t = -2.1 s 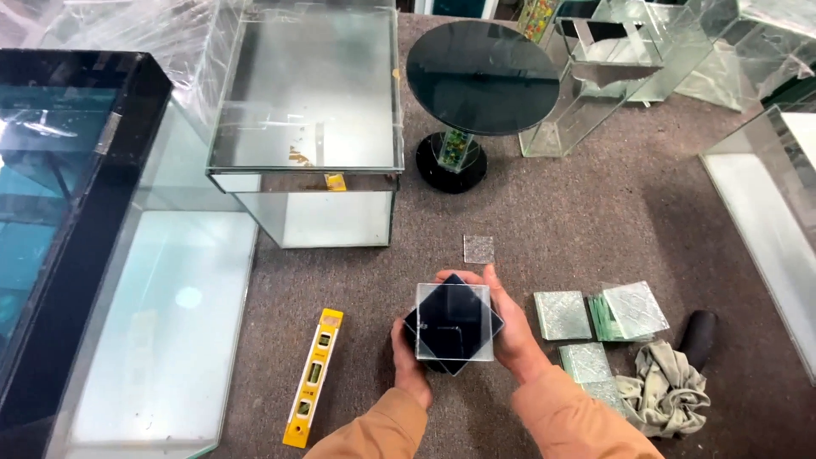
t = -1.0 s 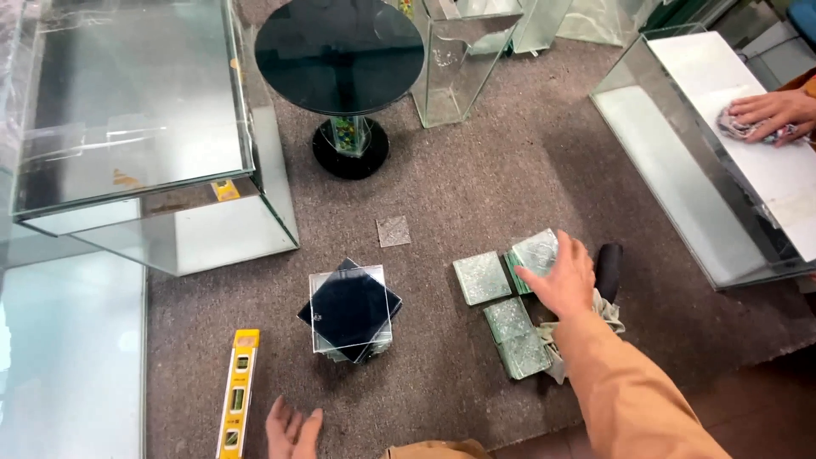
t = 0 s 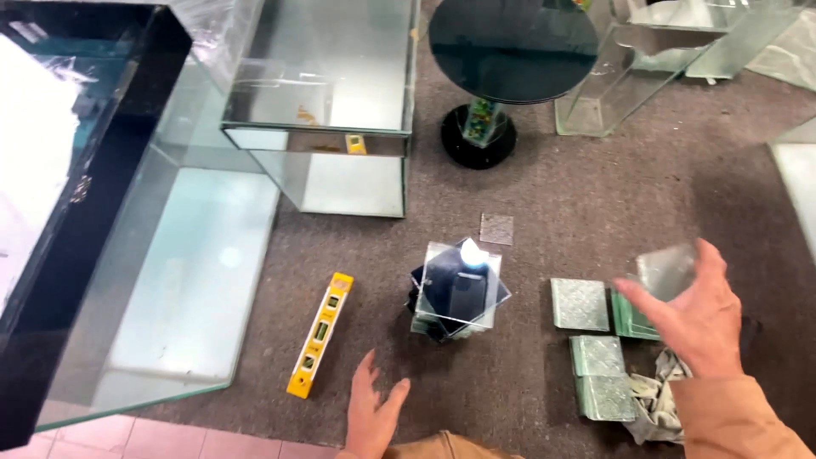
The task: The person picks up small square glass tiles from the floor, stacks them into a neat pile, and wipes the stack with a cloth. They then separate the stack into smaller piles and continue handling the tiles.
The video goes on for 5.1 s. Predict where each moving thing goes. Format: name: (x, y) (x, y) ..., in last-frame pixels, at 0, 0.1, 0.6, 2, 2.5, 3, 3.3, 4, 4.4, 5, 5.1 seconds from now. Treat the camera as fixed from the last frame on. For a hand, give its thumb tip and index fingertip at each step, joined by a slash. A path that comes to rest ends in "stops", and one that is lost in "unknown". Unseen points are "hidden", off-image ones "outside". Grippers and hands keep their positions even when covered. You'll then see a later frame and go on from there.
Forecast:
patterned square glass tile: (666, 272) (598, 264) (445, 285) (461, 281) stops
small black square tile: hidden hidden (664, 302) (664, 302) (664, 302) (658, 298) (665, 298) (658, 296) (608, 244) (568, 235) (568, 235)
left hand: (406, 371)/(372, 351) (408, 374)/(377, 346) (376, 370)/(340, 344) (433, 327)/(451, 222) (435, 321)/(457, 223) (429, 321)/(443, 224) (431, 322)/(441, 217) (443, 324)/(441, 219) (436, 329)/(434, 222) (365, 332)/(340, 283) (333, 322)/(322, 299)
right hand: (619, 288)/(696, 244) (560, 303)/(615, 225) (446, 329)/(451, 243) (669, 326)/(712, 314) (635, 307)/(683, 298) (640, 305)/(674, 296) (646, 304)/(678, 302) (641, 310)/(662, 313) (592, 260)/(605, 252) (599, 251)/(630, 235) (624, 267)/(664, 256)

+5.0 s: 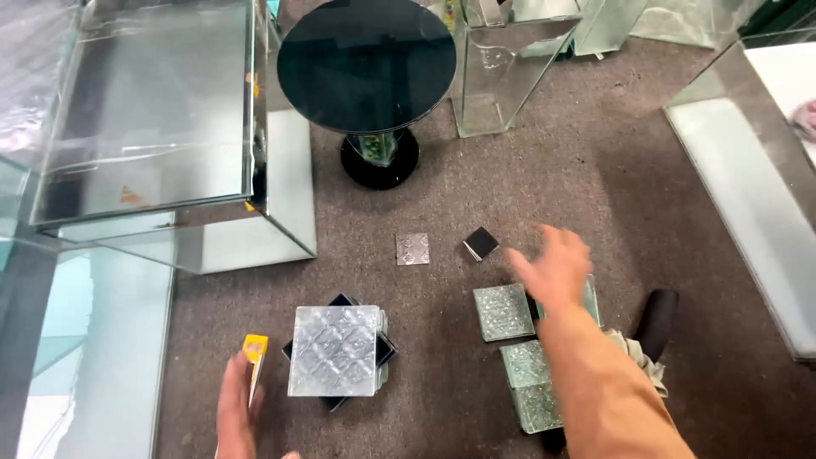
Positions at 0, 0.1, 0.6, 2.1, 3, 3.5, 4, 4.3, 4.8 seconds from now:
clear square glass tile: (581, 298) (580, 298) (574, 293) (333, 351) stops
left hand: (258, 417)/(232, 361) (232, 406)/(226, 376) (321, 435)/(267, 352) (351, 419)/(257, 344) (356, 413)/(279, 319) (360, 388)/(311, 291) (358, 387)/(292, 298) (280, 419)/(246, 346) outside/(338, 448)
right hand: (512, 255)/(541, 232) (538, 268)/(574, 248) (553, 305)/(601, 292) (422, 392)/(464, 341) (454, 453)/(465, 422) (452, 440)/(454, 438) (454, 439)/(455, 437) (457, 446)/(458, 437) outside

